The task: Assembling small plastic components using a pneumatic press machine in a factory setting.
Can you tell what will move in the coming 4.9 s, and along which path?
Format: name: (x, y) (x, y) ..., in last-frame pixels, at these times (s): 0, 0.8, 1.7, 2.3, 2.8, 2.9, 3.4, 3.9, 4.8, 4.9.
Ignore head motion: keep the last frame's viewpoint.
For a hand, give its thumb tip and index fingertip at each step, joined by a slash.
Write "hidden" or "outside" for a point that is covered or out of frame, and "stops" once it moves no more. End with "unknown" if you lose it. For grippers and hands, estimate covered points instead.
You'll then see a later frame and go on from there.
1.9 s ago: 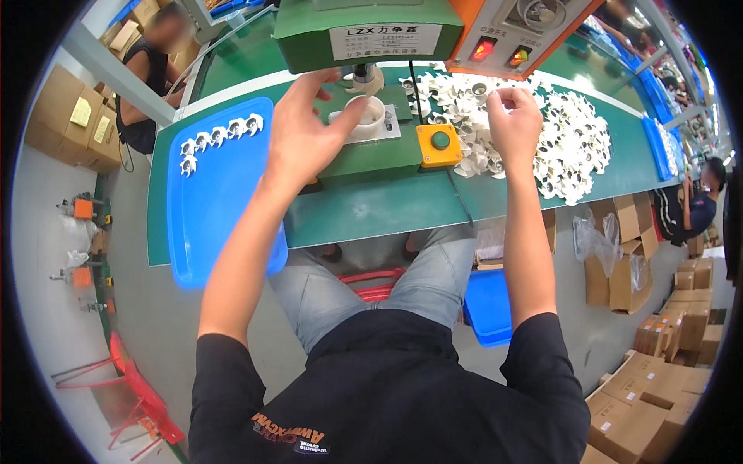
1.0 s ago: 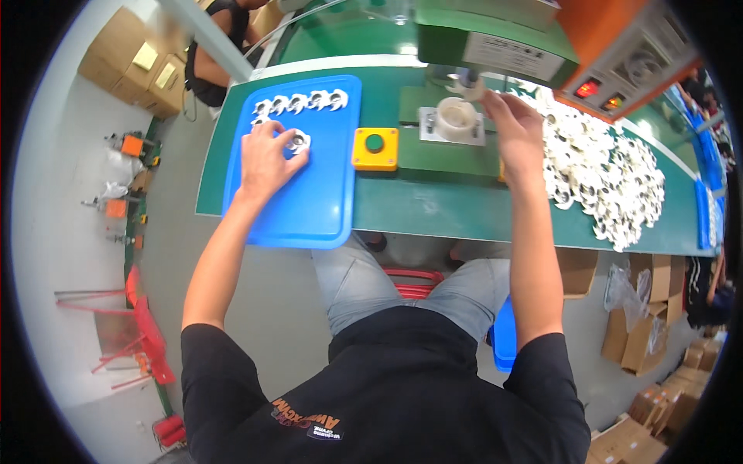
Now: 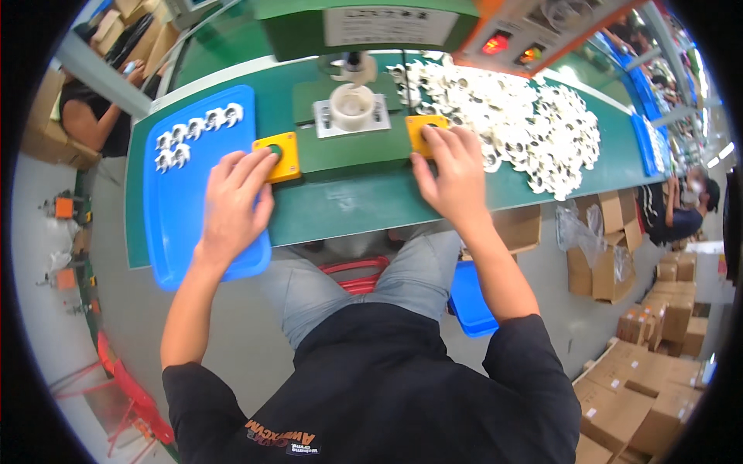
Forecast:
white plastic impeller: (355, 70) (355, 70) (284, 112) (201, 152) (197, 148) stops
white plastic impeller: hidden hidden (352, 70) (359, 80) (359, 80) (359, 80) (359, 80) (359, 80) (249, 115) (221, 135)
left hand: (264, 188)/(274, 156) (275, 188)/(276, 130) (299, 124)/(283, 97) (208, 151)/(193, 138) (230, 150)/(219, 130) (265, 167)/(261, 144) (275, 173)/(279, 155) (270, 164)/(271, 148) (261, 123)/(243, 109) (233, 145)/(217, 131)
right hand: (421, 157)/(428, 129) (458, 93)/(464, 90) (372, 66)/(368, 67) (416, 94)/(409, 85) (433, 144)/(439, 128) (431, 153)/(438, 134) (436, 134)/(439, 132) (472, 84)/(474, 83) (363, 65)/(365, 75) (369, 64)/(367, 78)

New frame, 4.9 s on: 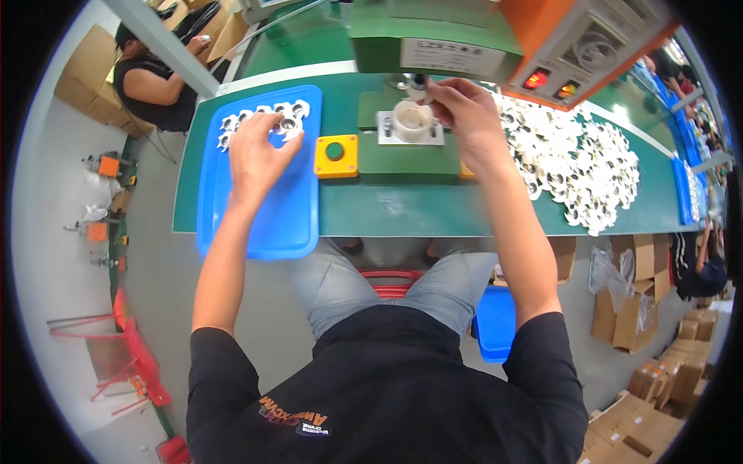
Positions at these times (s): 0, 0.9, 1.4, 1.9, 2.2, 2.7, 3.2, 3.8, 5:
white plastic impeller: (416, 87) (410, 117) (410, 117) (410, 117) (410, 117) (396, 99) (297, 131) stops
white plastic impeller: hidden hidden hidden hidden hidden (439, 94) (420, 88) stops
left hand: (296, 137)/(282, 122) (293, 147)/(287, 127) (328, 183)/(337, 158) (348, 164)/(346, 146) (389, 140)/(382, 107) (406, 113)/(387, 88) (302, 145)/(290, 120) (329, 182)/(337, 159) (390, 132)/(382, 107)
right hand: (430, 84)/(426, 96) (468, 173)/(478, 155) (473, 162)/(475, 146) (473, 87)/(475, 73) (496, 91)/(507, 92) (454, 96)/(453, 98) (452, 90)/(439, 93) (467, 178)/(476, 155) (515, 120)/(516, 115)

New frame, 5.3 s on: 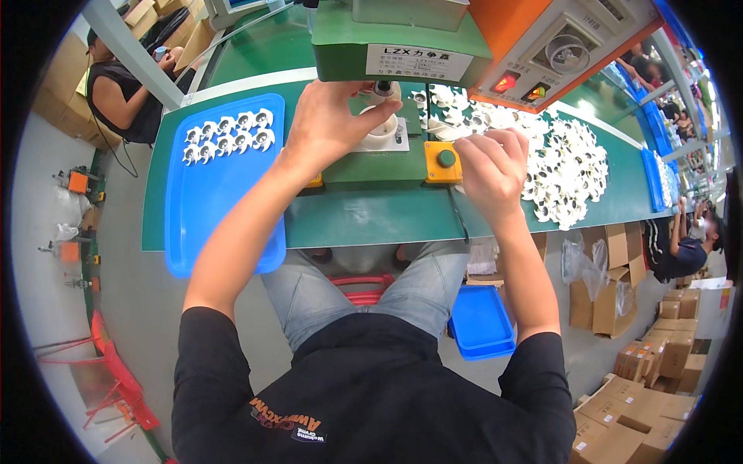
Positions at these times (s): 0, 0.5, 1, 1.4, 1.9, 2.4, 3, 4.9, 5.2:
white plastic impeller: (384, 94) (229, 163) (194, 170) (194, 169) (187, 170) stops
white plastic impeller: (447, 131) (379, 96) (379, 97) (379, 97) (379, 97) (379, 97) (379, 97) (211, 188) (204, 167)
left hand: (398, 108)/(377, 89) (235, 173)/(219, 159) (191, 179)/(180, 169) (202, 168)/(183, 153) (252, 181)/(253, 161) (289, 191)/(303, 164) (296, 182)/(302, 162) (218, 196)/(205, 182) (211, 178)/(193, 163)
right hand: (466, 151)/(461, 140) (411, 118)/(400, 101) (432, 137)/(433, 129) (449, 178)/(451, 167) (441, 179)/(448, 158) (441, 174)/(446, 159) (423, 89)/(427, 81) (438, 99)/(413, 98) (456, 132)/(439, 128)

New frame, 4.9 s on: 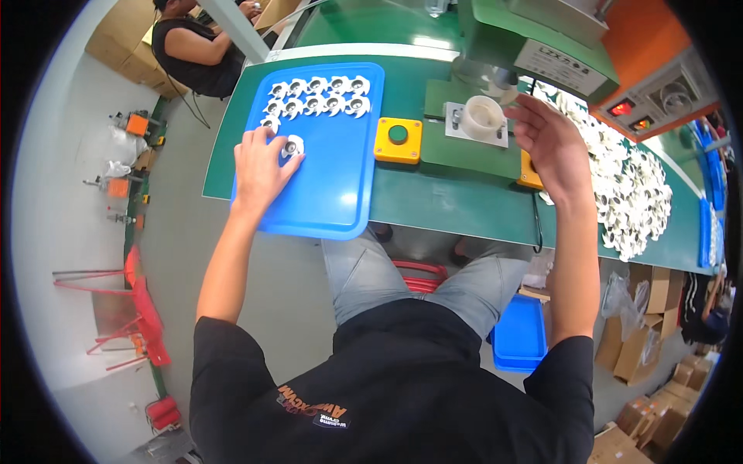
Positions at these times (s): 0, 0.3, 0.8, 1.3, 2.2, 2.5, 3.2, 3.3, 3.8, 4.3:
white plastic impeller: (291, 147) (285, 126) stops
white plastic impeller: (500, 90) (500, 90) (500, 90) (500, 90) (500, 90) (492, 92) (323, 144) (316, 139) (308, 124) (309, 124)
white plastic impeller: hidden hidden hidden hidden (557, 121) (540, 113) (503, 90) stops
left hand: (296, 157)/(284, 141) (290, 138)/(273, 120) (369, 162)/(378, 144) (381, 165)/(399, 136) (460, 126)/(452, 92) (497, 106)/(477, 80) (326, 160)/(316, 139) (321, 153)/(308, 133) (313, 131)/(298, 112) (378, 157)/(389, 133)
right hand: (540, 104)/(515, 98) (550, 141)/(534, 133) (519, 189)/(537, 162) (525, 184)/(538, 164) (560, 127)/(561, 127) (542, 115)/(542, 115) (517, 101)/(508, 106) (523, 110)/(514, 115) (548, 170)/(550, 164) (525, 180)/(535, 164)

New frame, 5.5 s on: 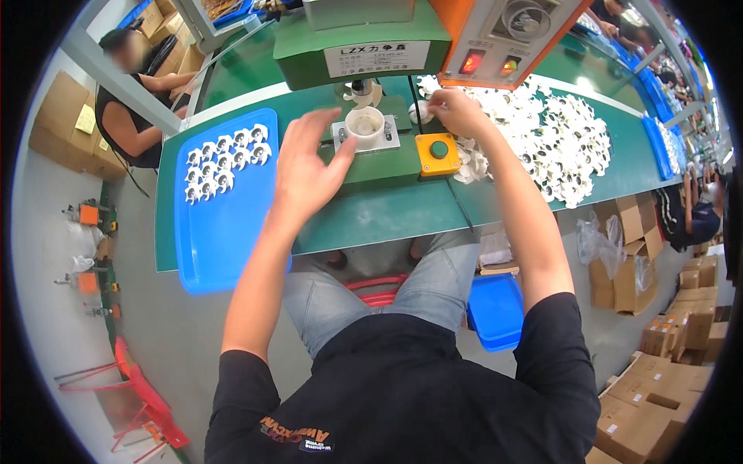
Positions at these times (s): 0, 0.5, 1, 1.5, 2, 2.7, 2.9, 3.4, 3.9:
white plastic impeller: (363, 93) (350, 97) (239, 181) (238, 185) (239, 174) stops
white plastic impeller: (423, 111) (380, 115) (359, 99) (358, 103) (358, 103) (358, 103) (358, 103) (358, 103) (342, 107)
white plastic impeller: hidden hidden hidden hidden hidden hidden hidden (456, 98) (385, 95)
left hand: (350, 145)/(336, 115) (366, 111)/(342, 85) (251, 189)/(233, 173) (249, 189)/(232, 164) (250, 178)/(226, 152) (299, 203)/(300, 167) (306, 194)/(302, 159) (336, 159)/(328, 126) (358, 118)/(335, 98)
right hand: (432, 110)/(432, 107) (425, 129)/(414, 115) (394, 113)/(385, 104) (407, 127)/(416, 127) (445, 168)/(449, 157) (437, 159)/(439, 151) (432, 109)/(438, 101) (459, 91)/(461, 86) (397, 89)/(394, 95)

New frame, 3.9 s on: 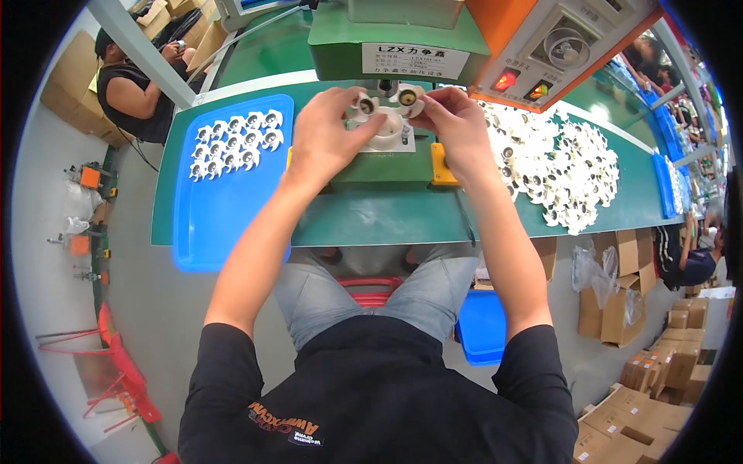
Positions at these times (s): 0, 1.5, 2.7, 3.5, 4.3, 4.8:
white plastic impeller: (367, 106) hidden (272, 153) stops
white plastic impeller: (409, 99) (391, 94) (391, 92) (211, 205) (199, 187) (199, 187)
white plastic impeller: hidden hidden (458, 101) (392, 92) stops
left hand: (379, 118)/(358, 95) (285, 192)/(301, 161) (409, 107)/(383, 79) (221, 212)/(205, 198) (311, 197)/(311, 168) (315, 190)/(315, 161)
right hand: (422, 94)/(418, 100) (451, 184)/(459, 160) (476, 95)/(463, 98) (450, 103)/(436, 101) (453, 180)/(458, 158) (469, 130)/(472, 126)

